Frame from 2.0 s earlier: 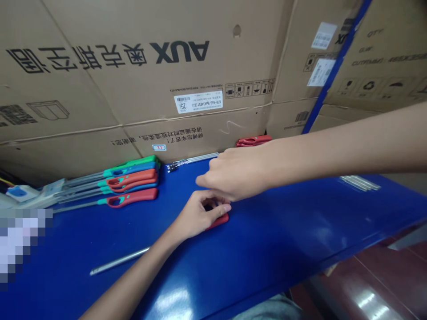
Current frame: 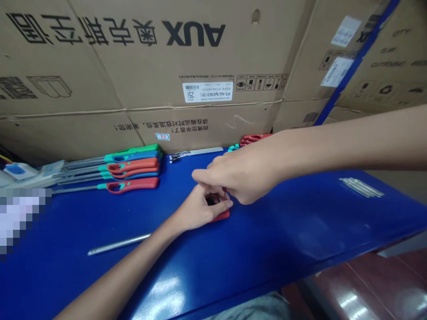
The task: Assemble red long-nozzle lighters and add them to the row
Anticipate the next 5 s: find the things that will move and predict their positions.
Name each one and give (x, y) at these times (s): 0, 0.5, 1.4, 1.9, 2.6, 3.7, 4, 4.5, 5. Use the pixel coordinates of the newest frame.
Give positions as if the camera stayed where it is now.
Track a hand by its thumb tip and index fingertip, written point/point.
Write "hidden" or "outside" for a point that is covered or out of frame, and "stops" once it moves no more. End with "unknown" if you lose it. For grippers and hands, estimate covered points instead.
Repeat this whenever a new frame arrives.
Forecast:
red long-nozzle lighter: (216, 212) (216, 212) (216, 212) (217, 212) (217, 213) (206, 199) (203, 203) (205, 205) (206, 206)
small purple-handled screwdriver: hidden hidden (224, 190) (226, 196) hidden (230, 198) (214, 176) (215, 182) hidden
left hand: (233, 204)/(227, 202) (233, 203)/(227, 204) (233, 204)/(227, 206) (233, 206)/(226, 207) (233, 206)/(224, 206) (222, 224)/(216, 191) (213, 208)/(200, 205) (214, 210)/(205, 205) (214, 210)/(209, 200)
right hand: (230, 200)/(212, 192) (221, 187)/(213, 187) (235, 194)/(234, 191) (235, 194)/(235, 193) (226, 193)/(222, 193) (227, 190)/(225, 193) (214, 169)/(217, 174) (222, 175)/(219, 182) (216, 187)/(205, 184)

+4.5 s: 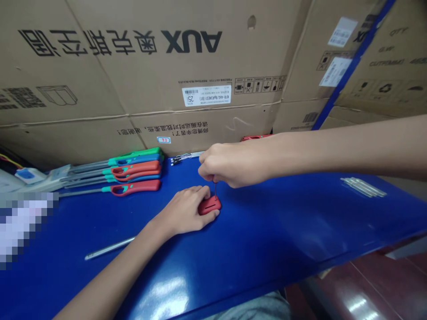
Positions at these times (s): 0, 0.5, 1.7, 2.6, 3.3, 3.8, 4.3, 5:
red long-nozzle lighter: (206, 206) (207, 207) (207, 206) (208, 207) (208, 207) (208, 207) (210, 207) (203, 197)
small purple-handled screwdriver: (215, 183) hidden (215, 191) (213, 191) (212, 193) (216, 171) (220, 145) (225, 180)
left hand: (215, 211)/(206, 206) (215, 211)/(210, 201) (215, 212)/(210, 204) (216, 212)/(208, 205) (215, 212)/(209, 204) (215, 212)/(212, 201) (218, 213)/(209, 206) (209, 209)/(209, 193)
right hand: (222, 177)/(218, 183) (215, 188)/(205, 186) (220, 193)/(214, 191) (220, 187)/(216, 187) (220, 191)/(208, 189) (211, 195)/(195, 188) (214, 149)/(221, 147) (232, 180)/(228, 183)

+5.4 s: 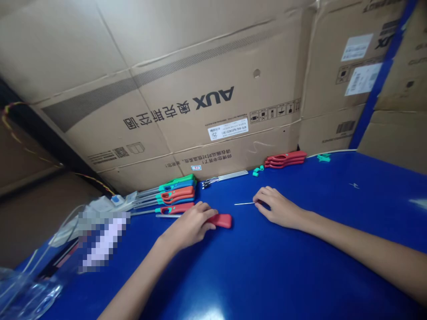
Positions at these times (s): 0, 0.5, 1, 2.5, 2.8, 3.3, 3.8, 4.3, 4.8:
red long-nozzle lighter: (218, 220) (186, 204) (179, 207) (180, 205) (179, 206) (179, 207) (178, 207) (172, 209) (173, 209)
small purple-handled screwdriver: (251, 204) (250, 204) (250, 204) (269, 174) stops
left hand: (212, 223)/(217, 217) (182, 208)/(187, 202) (178, 209)/(179, 204) (178, 207)/(181, 205) (179, 206)/(183, 203) (179, 206)/(183, 204) (181, 206)/(185, 202) (172, 214)/(169, 207) (171, 211)/(168, 211)
right hand: (257, 204)/(255, 206) (257, 204)/(254, 206) (256, 203)/(254, 207) (273, 177)/(267, 178) (273, 177)/(267, 178) (273, 177)/(269, 179) (273, 178)/(268, 179) (272, 179)/(268, 179) (277, 174)/(271, 175)

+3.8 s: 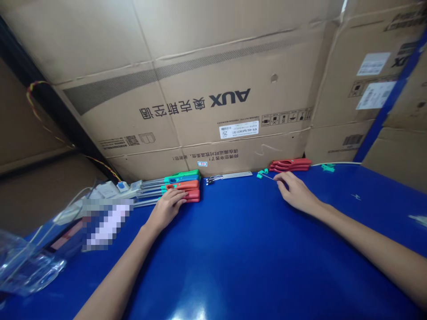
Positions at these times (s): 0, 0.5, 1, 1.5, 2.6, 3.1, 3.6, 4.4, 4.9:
small purple-handled screwdriver: (273, 180) (273, 179) (276, 178) (304, 158) (307, 157) (296, 166) (244, 195) (248, 201) (238, 182)
red handle shell half with sticker: (291, 162) (291, 162) (291, 162) (291, 162) (303, 151) (314, 161) (235, 224) (231, 212) (236, 209)
red handle shell half: (291, 164) (291, 164) (291, 164) (291, 164) (302, 154) (313, 165) (233, 225) (228, 215) (234, 211)
left hand: (186, 198)/(189, 196) (177, 205)/(174, 198) (177, 201)/(174, 202) (195, 208)/(194, 209) (195, 210)/(195, 213) (210, 211)/(211, 205) (236, 215)/(240, 175) (242, 194)/(230, 190) (229, 199)/(225, 195)
right hand: (278, 181)/(273, 182) (277, 181)/(273, 182) (283, 177)/(277, 178) (305, 166)/(306, 162) (292, 166)/(295, 161) (297, 165)/(289, 171) (254, 200)/(245, 201) (256, 198)/(255, 204) (236, 194)/(234, 192)

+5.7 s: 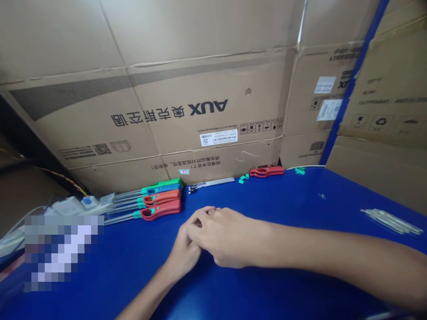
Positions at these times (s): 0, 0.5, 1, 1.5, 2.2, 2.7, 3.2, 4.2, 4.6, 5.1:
small purple-handled screwdriver: (216, 201) (218, 204) (227, 205) hidden hidden (243, 211) (256, 193) (249, 216) (258, 217) (258, 218)
red handle shell half with sticker: (215, 219) (217, 219) (220, 219) (241, 217) (231, 219) (230, 214) (242, 209) (233, 223) stops
red handle shell half: (215, 223) (217, 223) (220, 223) (243, 219) (232, 223) (227, 223) (240, 232) (238, 235) stops
left hand: (213, 228)/(215, 215) (218, 219)/(217, 216) (218, 221)/(217, 219) (226, 235)/(228, 228) (223, 234)/(225, 223) (221, 228)/(224, 224) (218, 243)/(223, 233) (211, 230)/(212, 232) (216, 233)/(217, 233) (215, 231)/(218, 233)
right hand: (210, 238)/(196, 233) (217, 212)/(220, 213) (221, 210)/(226, 212) (232, 239)/(227, 243) (242, 247)/(230, 255) (237, 211)/(238, 213) (245, 193)/(248, 194) (244, 215)/(238, 220) (243, 228)/(240, 227) (245, 227)/(246, 232)

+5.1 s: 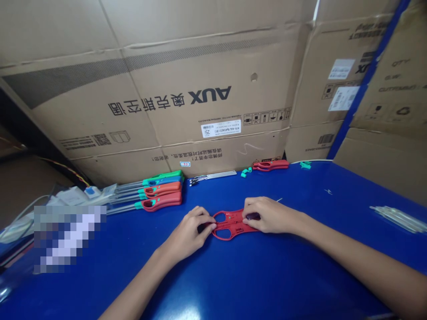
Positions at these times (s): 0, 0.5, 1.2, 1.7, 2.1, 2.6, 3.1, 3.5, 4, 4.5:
small purple-handled screwdriver: (260, 212) (261, 212) (261, 212) (255, 205) (251, 201) (254, 196) stops
green plastic trigger: hidden hidden hidden hidden hidden hidden (304, 164) (282, 172) (230, 229) (229, 227)
right hand: (246, 220)/(247, 225) (247, 220)/(250, 224) (246, 221)/(250, 225) (252, 202)/(242, 196) (249, 202)/(242, 199) (256, 195)/(251, 189) (298, 164)/(299, 160) (281, 175)/(280, 175) (227, 241)/(222, 227) (236, 227)/(232, 234)

